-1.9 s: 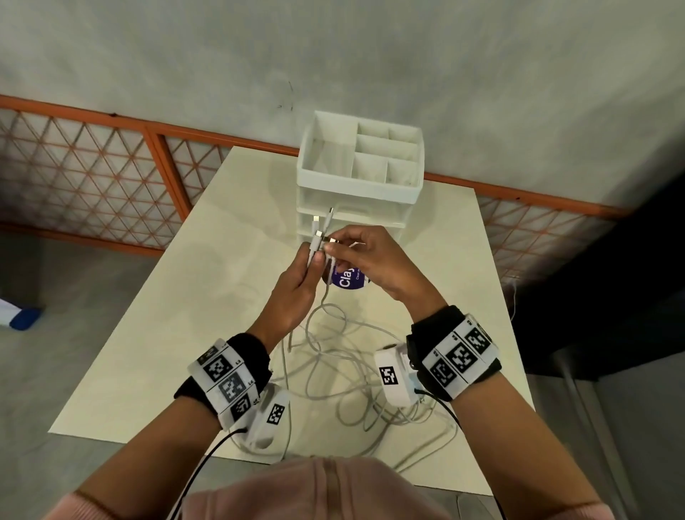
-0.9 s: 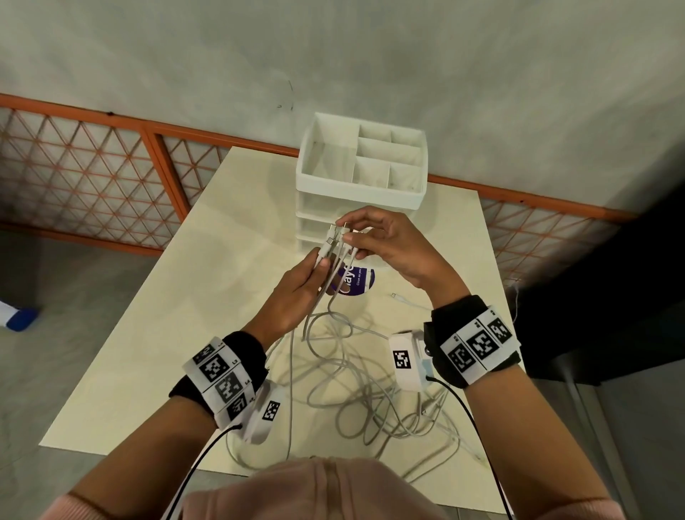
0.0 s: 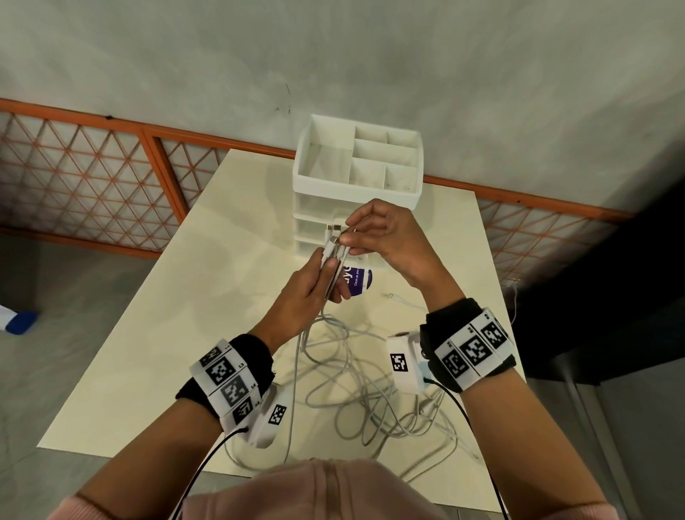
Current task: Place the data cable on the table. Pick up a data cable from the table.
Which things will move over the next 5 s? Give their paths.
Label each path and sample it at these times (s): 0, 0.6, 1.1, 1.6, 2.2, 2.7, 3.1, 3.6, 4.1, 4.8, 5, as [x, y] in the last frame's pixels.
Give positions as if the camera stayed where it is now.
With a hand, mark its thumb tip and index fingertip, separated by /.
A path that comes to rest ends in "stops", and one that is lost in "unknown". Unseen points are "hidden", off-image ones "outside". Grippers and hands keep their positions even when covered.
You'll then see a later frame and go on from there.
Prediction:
bunch of white data cables: [330, 324] [332, 323] [335, 323] [337, 325] [330, 290] [345, 265] [347, 237] [351, 245] [352, 249] [357, 218] [353, 241]
left hand: [334, 258]/[346, 268] [337, 260]/[347, 267] [334, 253]/[336, 268] [345, 259]/[334, 274] [304, 183]/[304, 221] [342, 281]/[330, 280] [303, 195]/[282, 219] [320, 192]/[297, 215] [332, 211]/[316, 225] [275, 230]/[256, 235] [333, 259]/[318, 213]
right hand: [339, 238]/[348, 227] [339, 241]/[349, 225] [344, 220]/[351, 225] [333, 228]/[351, 218] [313, 312]/[330, 317] [340, 278]/[337, 269] [380, 274]/[373, 259] [368, 290]/[369, 260] [389, 287]/[405, 212] [388, 219]/[394, 254] [377, 237]/[376, 267]

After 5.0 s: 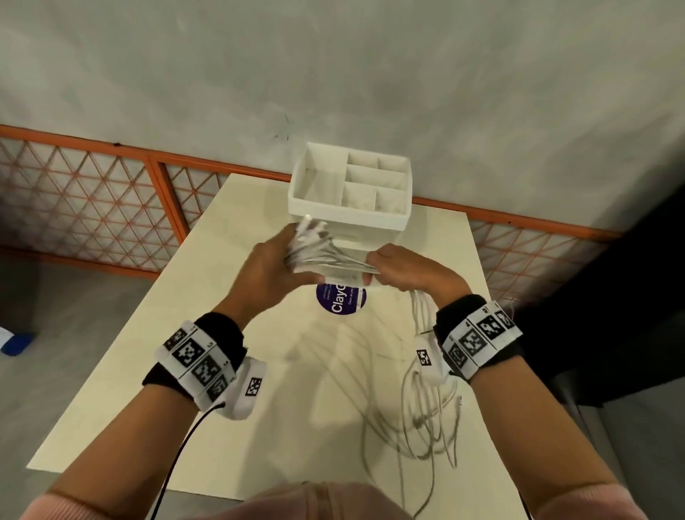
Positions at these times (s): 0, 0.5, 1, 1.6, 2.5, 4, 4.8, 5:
bunch of white data cables: [342, 261] [364, 224] [342, 235] [313, 278] [361, 246] [302, 290] [338, 279] [340, 273]
left hand: [323, 278]/[309, 234] [312, 209]/[306, 215] [293, 226]/[274, 237] [272, 205]/[277, 227] [321, 226]/[312, 260] [257, 209]/[262, 233] [349, 239]/[363, 265] [351, 240]/[349, 269]
right hand: [366, 256]/[366, 285] [369, 279]/[383, 282] [408, 317]/[419, 308] [304, 289]/[305, 299] [363, 232]/[370, 269] [343, 307]/[338, 335] [345, 276]/[353, 250] [338, 277]/[363, 259]

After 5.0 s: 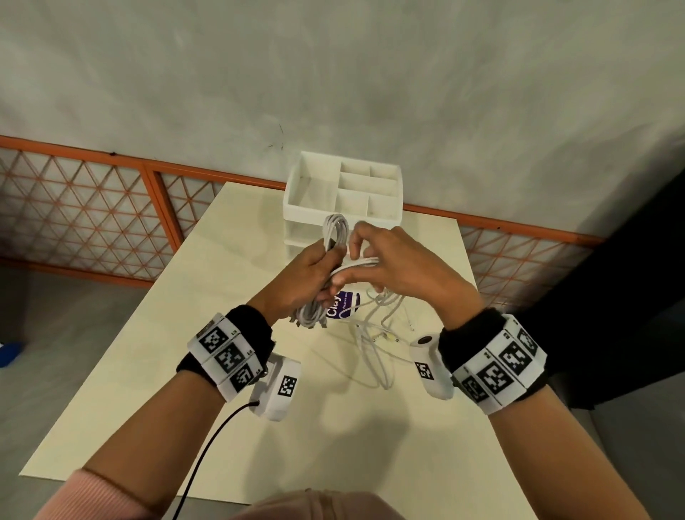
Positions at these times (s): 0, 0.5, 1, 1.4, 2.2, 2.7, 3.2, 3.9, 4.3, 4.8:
bunch of white data cables: [334, 273] [359, 293] [344, 251] [343, 275] [300, 263] [298, 287] [322, 278] [330, 282] [340, 302] [354, 316]
left hand: [344, 243]/[342, 270] [360, 250]/[363, 304] [353, 259]/[328, 291] [360, 268]/[359, 283] [284, 228]/[299, 249] [278, 225]/[282, 241] [350, 244]/[328, 266] [356, 253]/[349, 284] [339, 247]/[367, 301] [381, 319]/[362, 326]
right hand: [332, 277]/[356, 260] [355, 245]/[361, 234] [385, 235]/[376, 265] [362, 241]/[340, 262] [319, 280]/[304, 266] [343, 326]/[323, 301] [352, 288]/[348, 271] [343, 280]/[366, 257] [352, 260]/[357, 262] [339, 261]/[359, 256]

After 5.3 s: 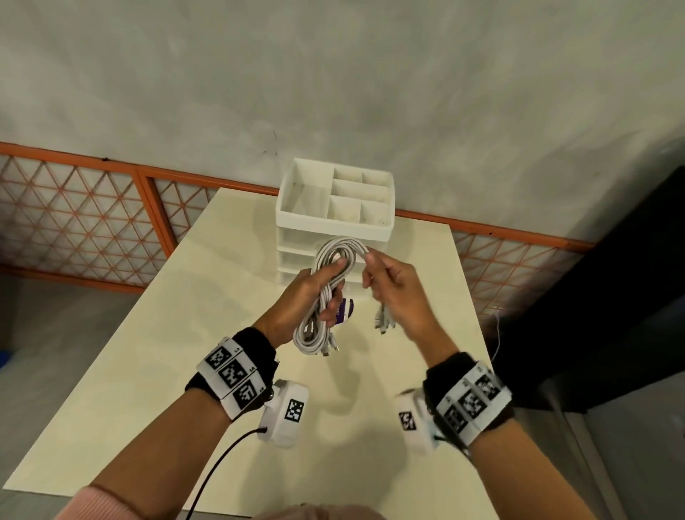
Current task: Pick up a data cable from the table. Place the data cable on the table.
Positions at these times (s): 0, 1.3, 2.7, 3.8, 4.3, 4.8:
bunch of white data cables: [324, 294] [318, 282] [332, 302] [366, 298] [333, 261] [333, 273]
clear plastic drawer: [333, 284] [333, 284] [333, 284] [333, 284] [323, 257] [313, 255]
left hand: [347, 257]/[342, 293] [333, 247]/[341, 272] [330, 244]/[319, 266] [318, 250]/[328, 267] [311, 284]/[329, 295] [313, 286]/[329, 297]
right hand: [367, 257]/[351, 254] [333, 258]/[338, 248] [328, 336]/[339, 329] [369, 320]/[369, 319] [345, 282]/[342, 269] [334, 288]/[337, 286]

